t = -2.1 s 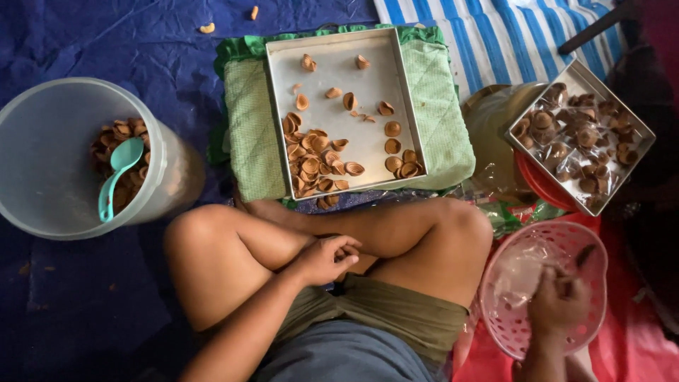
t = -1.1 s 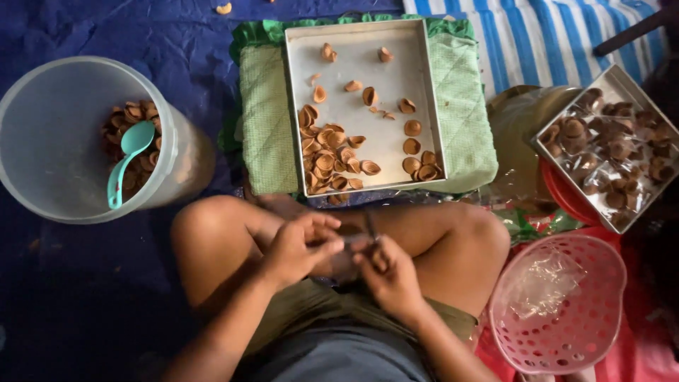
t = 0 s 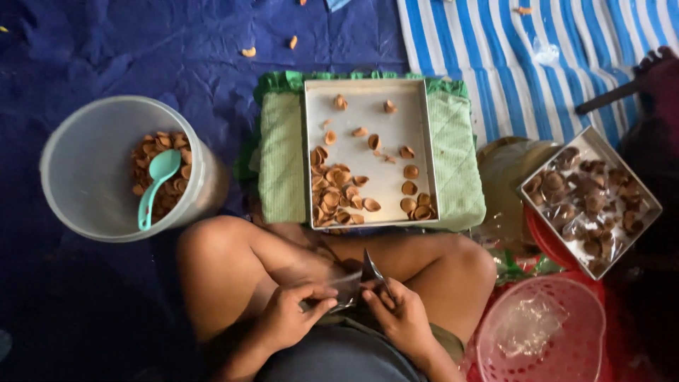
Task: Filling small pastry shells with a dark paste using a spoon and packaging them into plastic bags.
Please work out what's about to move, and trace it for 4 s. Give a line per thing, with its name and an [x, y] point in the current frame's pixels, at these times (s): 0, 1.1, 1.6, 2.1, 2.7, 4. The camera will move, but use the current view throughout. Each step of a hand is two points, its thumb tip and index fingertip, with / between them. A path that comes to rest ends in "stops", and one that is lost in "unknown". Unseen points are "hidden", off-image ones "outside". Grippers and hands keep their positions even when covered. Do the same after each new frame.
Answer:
small metal spoon: [372, 272] [402, 199] [399, 181] [377, 204] [400, 179] [371, 188]
small clear plastic bag: [344, 291] [360, 237] [362, 224] [356, 221] [316, 234] [325, 189]
left hand: [331, 305]/[332, 297] [349, 238]/[350, 233] [351, 230]/[361, 220] [351, 217]/[355, 218] [314, 215]/[319, 202] [326, 169]/[325, 173]
right hand: [367, 297]/[362, 290] [380, 241]/[401, 242] [372, 226]/[395, 224] [351, 237]/[375, 227] [416, 195]/[420, 188] [384, 187]/[381, 187]

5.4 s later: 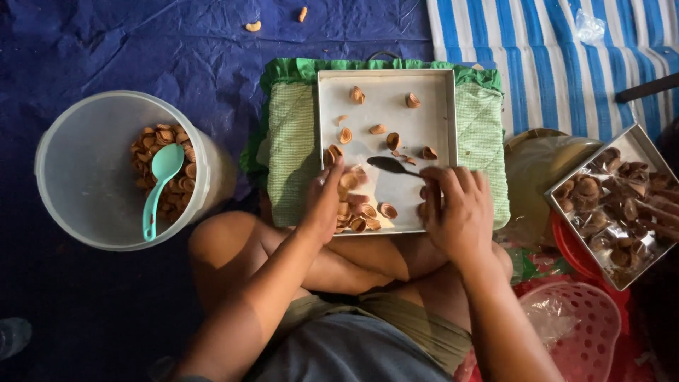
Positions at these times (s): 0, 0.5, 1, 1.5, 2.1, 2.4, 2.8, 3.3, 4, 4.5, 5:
small metal spoon: [402, 170] [391, 217] [396, 205] [389, 190] [410, 190] [419, 183] [381, 189] [410, 214] [390, 184] [408, 169] [366, 204]
small clear plastic bag: [352, 184] [330, 184] [326, 195] [358, 198] [354, 189] [351, 186] [361, 197] [337, 182] [345, 187] [340, 184] [305, 206]
left hand: [338, 155]/[351, 168] [305, 154]/[323, 164] [312, 166]/[319, 178] [354, 162]/[362, 177] [349, 161]/[354, 172] [353, 160]/[355, 173] [362, 162]/[369, 174] [318, 160]/[327, 167] [338, 157]/[351, 169] [320, 158]/[336, 170] [295, 184]/[304, 196]
right hand: [426, 193]/[424, 181] [411, 229]/[409, 219] [410, 211]/[407, 206] [407, 194]/[402, 190] [433, 197]/[435, 193] [439, 195]/[440, 189] [395, 204]/[391, 196] [423, 223]/[431, 213] [404, 189]/[402, 184] [427, 186]/[425, 182] [367, 205]/[364, 201]

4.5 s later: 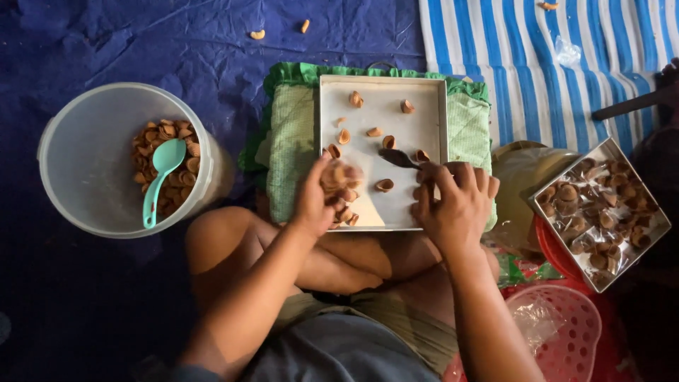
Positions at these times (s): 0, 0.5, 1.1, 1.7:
small metal spoon: [407, 162] [365, 198] [380, 195] [395, 193]
small clear plastic bag: [341, 178] [306, 199] [348, 199] [359, 194]
left hand: [323, 152]/[337, 165] [297, 178]/[305, 190] [347, 168]/[352, 180] [368, 175]/[367, 178]
right hand: [424, 179]/[423, 174] [366, 200]/[363, 196] [396, 200]/[395, 195] [412, 196]/[410, 192]

